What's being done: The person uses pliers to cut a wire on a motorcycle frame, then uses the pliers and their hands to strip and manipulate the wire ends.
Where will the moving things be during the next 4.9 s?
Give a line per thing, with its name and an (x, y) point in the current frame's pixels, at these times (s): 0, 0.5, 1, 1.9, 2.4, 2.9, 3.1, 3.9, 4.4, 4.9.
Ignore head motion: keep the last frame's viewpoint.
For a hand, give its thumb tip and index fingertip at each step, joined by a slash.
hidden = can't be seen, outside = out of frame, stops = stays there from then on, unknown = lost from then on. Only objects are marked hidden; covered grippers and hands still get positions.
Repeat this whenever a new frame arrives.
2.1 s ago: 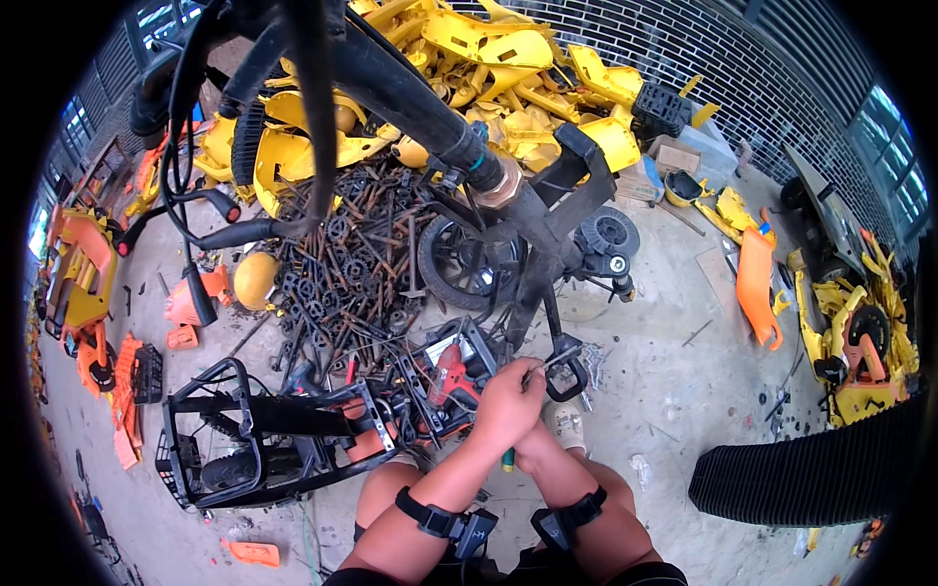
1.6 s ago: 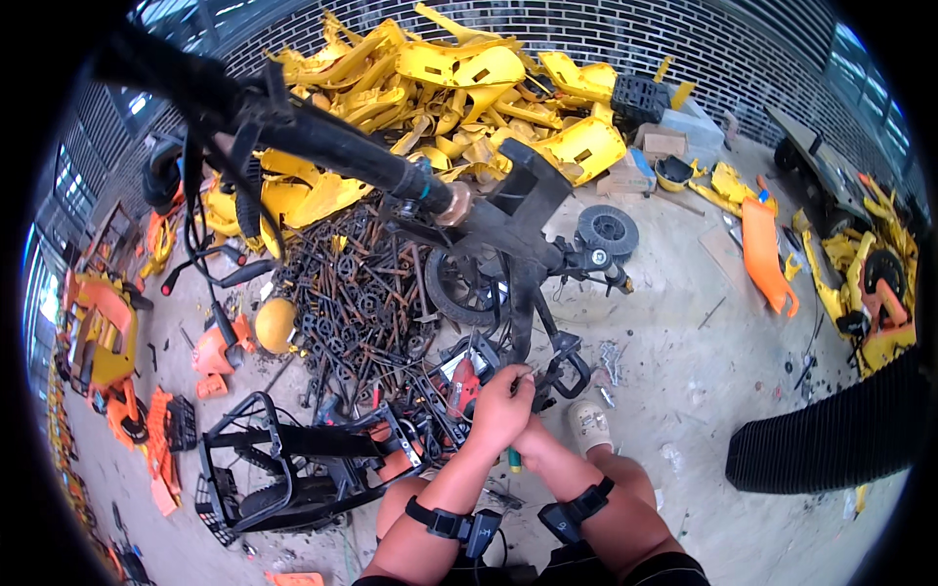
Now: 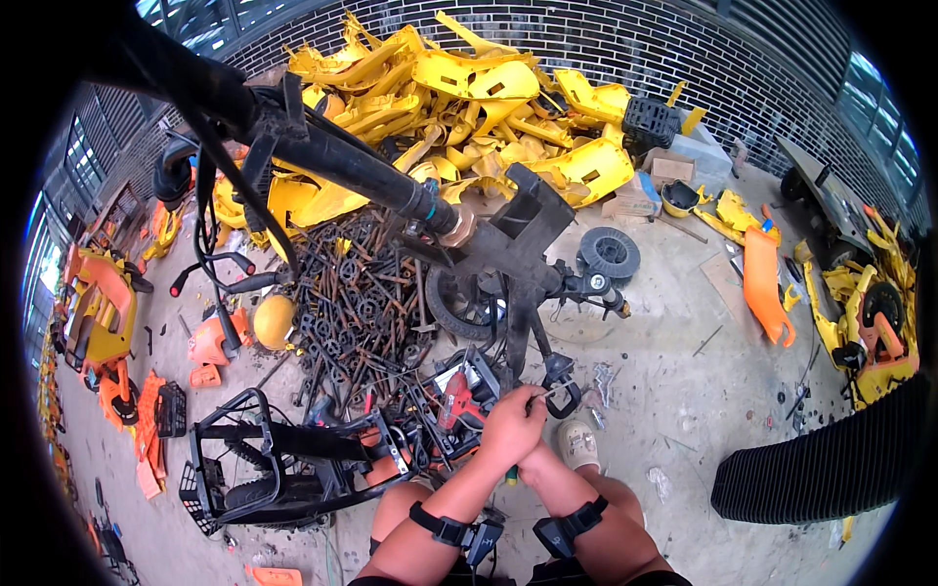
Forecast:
green and yellow pliers: hidden hidden hidden (510, 475) (513, 469) (523, 413) (515, 423) (499, 371) (504, 386) (564, 433)
thin metal rod: (544, 394) (546, 396) (549, 395) (546, 398) (524, 382) (505, 362) (504, 380) (490, 345) (466, 376) (442, 406)
left hand: (541, 401)/(540, 394) (543, 402)/(541, 393) (543, 403)/(541, 394) (540, 404)/(539, 396) (525, 387)/(524, 379) (498, 377)/(497, 370) (496, 390)/(498, 382) (485, 355)/(486, 343) (493, 373)/(492, 361) (444, 413)/(443, 400)

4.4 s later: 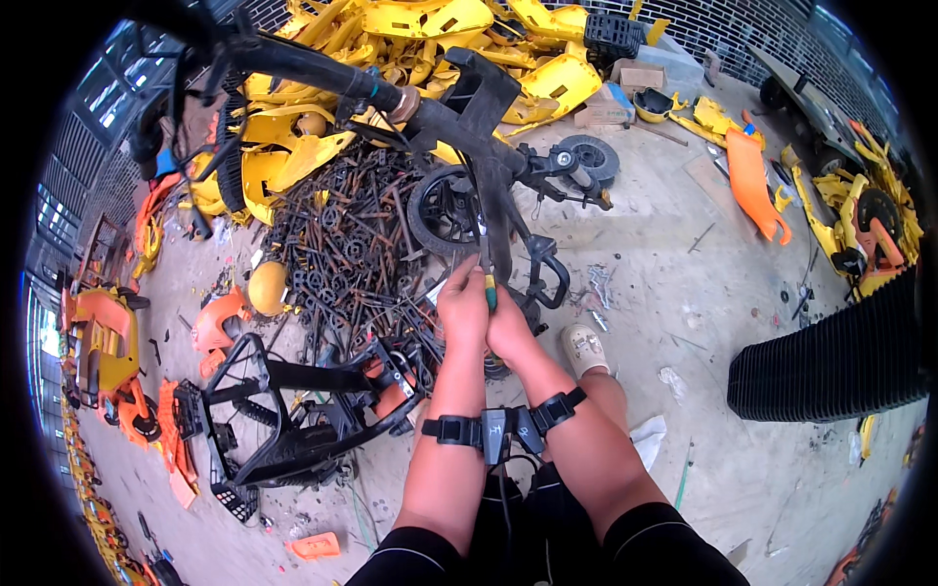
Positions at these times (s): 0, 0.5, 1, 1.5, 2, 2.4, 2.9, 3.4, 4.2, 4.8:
green and yellow pliers: (490, 281) (558, 322) (518, 312) (493, 260) (539, 291) (520, 286) (502, 265) (515, 286) (517, 296) (509, 301)
thin metal rod: (447, 273) (428, 308) (456, 291) (454, 279) (452, 267) (469, 261) (478, 225) (484, 245) (481, 253) (488, 272)
left hand: (475, 268)/(473, 259) (431, 314)/(428, 303) (450, 301)/(447, 293) (469, 244)/(467, 240) (448, 277)/(448, 271) (465, 272)/(464, 264) (474, 237)/(475, 236) (483, 253)/(482, 257) (492, 247)/(507, 253) (511, 267)/(483, 258)
right hand: (468, 302)/(476, 282) (552, 351)/(544, 325) (513, 345)/(503, 318) (478, 291)/(475, 276) (537, 322)/(530, 291) (522, 316)/(514, 294) (492, 295)/(490, 275) (519, 322)/(502, 292) (518, 272)/(491, 295) (489, 329)/(488, 306)

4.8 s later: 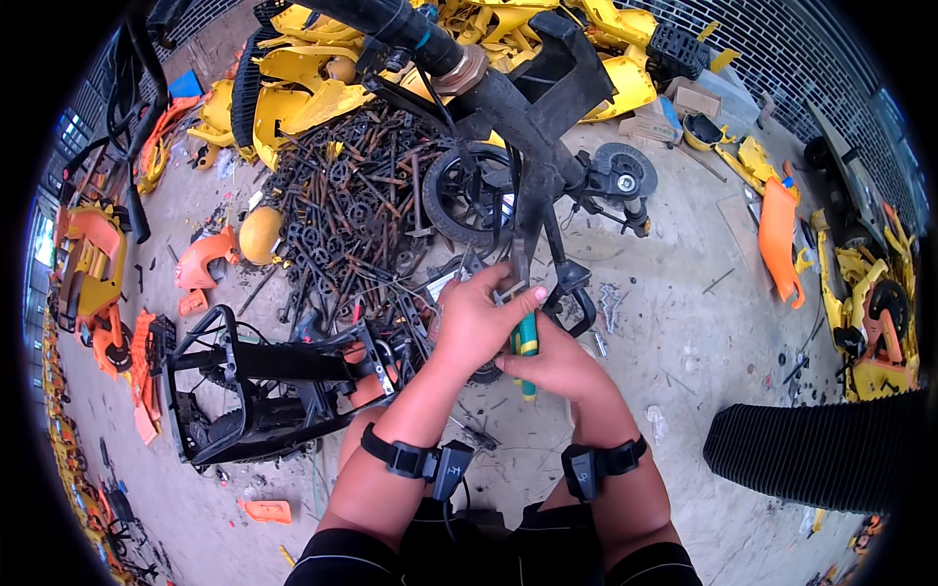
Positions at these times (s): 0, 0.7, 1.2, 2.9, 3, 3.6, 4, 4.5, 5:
green and yellow pliers: (526, 328) (527, 314) (527, 313) (533, 314) (533, 314) (532, 311) (531, 310) (540, 307) (594, 296)
thin metal rod: (511, 292) (487, 266) (503, 269) (520, 276) (520, 276) (520, 270) (518, 268) (532, 256) (515, 268)
left hand: (540, 295)/(507, 271) (501, 278)/(504, 267) (501, 276)/(498, 262) (518, 289)/(515, 277) (518, 288)/(515, 276) (517, 285)/(515, 273) (514, 286)/(512, 276) (517, 288)/(516, 281) (507, 276)/(521, 280)
right hand: (498, 357)/(501, 326) (517, 344)/(509, 318) (513, 349)/(504, 310) (506, 341)/(507, 297) (506, 341)/(507, 297) (509, 334)/(503, 295) (511, 335)/(501, 303) (520, 330)/(515, 302) (586, 303)/(577, 275)

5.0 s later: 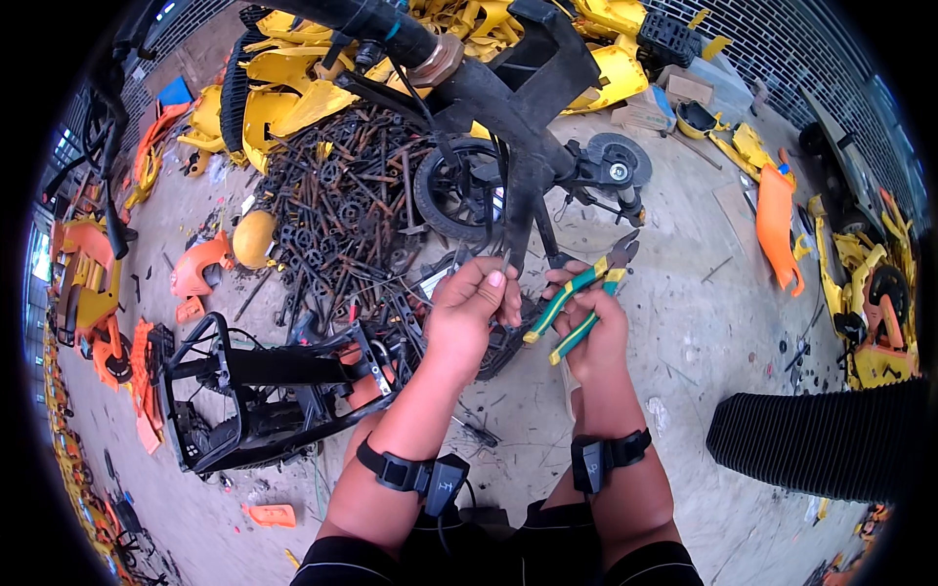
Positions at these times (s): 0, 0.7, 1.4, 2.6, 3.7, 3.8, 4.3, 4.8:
green and yellow pliers: (589, 289) (557, 290) (517, 301) (528, 298) (508, 304) (509, 304) (496, 306) (495, 313)
thin metal rod: (506, 264) (524, 259) (490, 272) (501, 269) (512, 270) (523, 262) (517, 239) (506, 251)
left hand: (498, 272)/(513, 276) (516, 270)/(522, 265) (493, 278)/(487, 273) (478, 282)/(474, 278) (488, 282)/(480, 275) (498, 277)/(484, 269) (493, 268)/(483, 277) (488, 283)/(476, 262)
right hand: (580, 297)/(571, 268) (540, 329)/(533, 275) (519, 338)/(509, 302) (524, 330)/(518, 296) (501, 337)/(508, 303) (500, 335)/(509, 300) (491, 354)/(497, 305) (509, 349)/(513, 302)

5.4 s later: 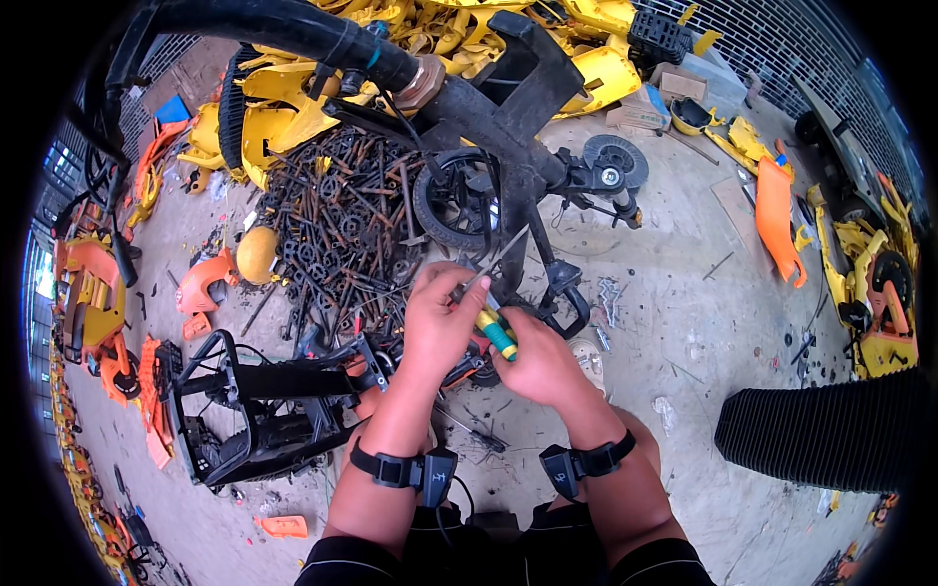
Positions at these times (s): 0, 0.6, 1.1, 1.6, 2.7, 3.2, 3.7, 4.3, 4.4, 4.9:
green and yellow pliers: (491, 322) (487, 321) (486, 322) (492, 322) (511, 300) (528, 294) stops
thin metal rod: (500, 253) (495, 249) (495, 247) (496, 246) (466, 243) (488, 257) (496, 269) (508, 262) (509, 263) (516, 269)
left hand: (485, 285)/(475, 282) (483, 282)/(473, 276) (482, 282)/(473, 278) (485, 281)/(476, 277) (473, 274)/(467, 272) (491, 290)/(485, 284) (501, 299)/(495, 290) (506, 302)/(498, 290) (506, 303)/(496, 291) (509, 311)/(499, 299)
right hand: (498, 353)/(506, 311) (495, 351)/(501, 320) (495, 352)/(503, 324) (500, 351)/(509, 321) (507, 337)/(499, 321) (518, 327)/(505, 304) stops

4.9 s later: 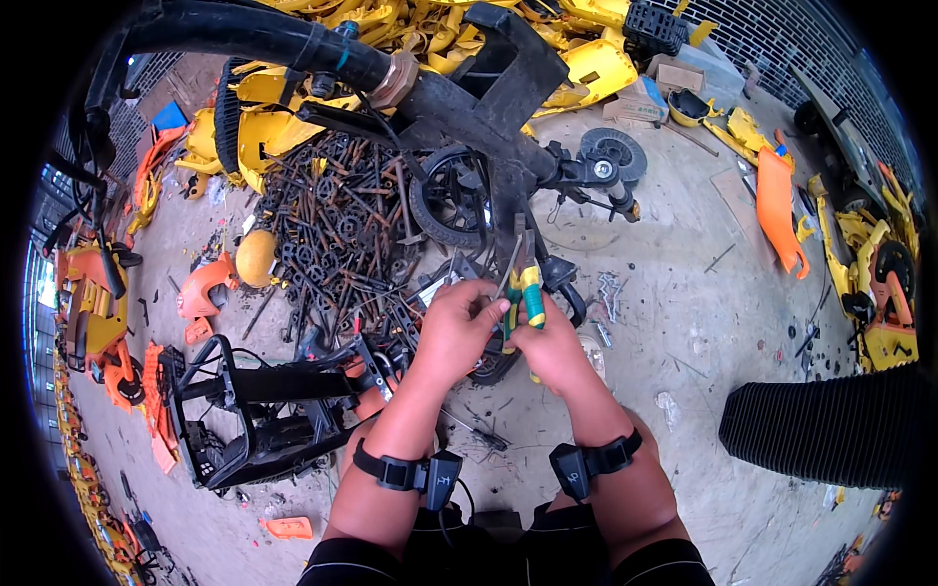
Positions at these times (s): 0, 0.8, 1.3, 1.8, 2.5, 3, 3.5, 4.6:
green and yellow pliers: (526, 287) (527, 285) (526, 287) (516, 292) (499, 301) stops
thin metal rod: (510, 267) (506, 269) (503, 271) (493, 270) (477, 264) stops
left hand: (504, 309)/(493, 298) (498, 309)/(489, 295) (494, 307)/(486, 294) (492, 296)/(487, 290) (480, 285)/(472, 268) stops
right hand: (514, 333)/(515, 305) (519, 331)/(519, 294) (520, 328)/(525, 289) (512, 333)/(514, 296) (499, 343)/(493, 315) (496, 348)/(493, 318) (504, 349)/(493, 305) (504, 349)/(496, 306)

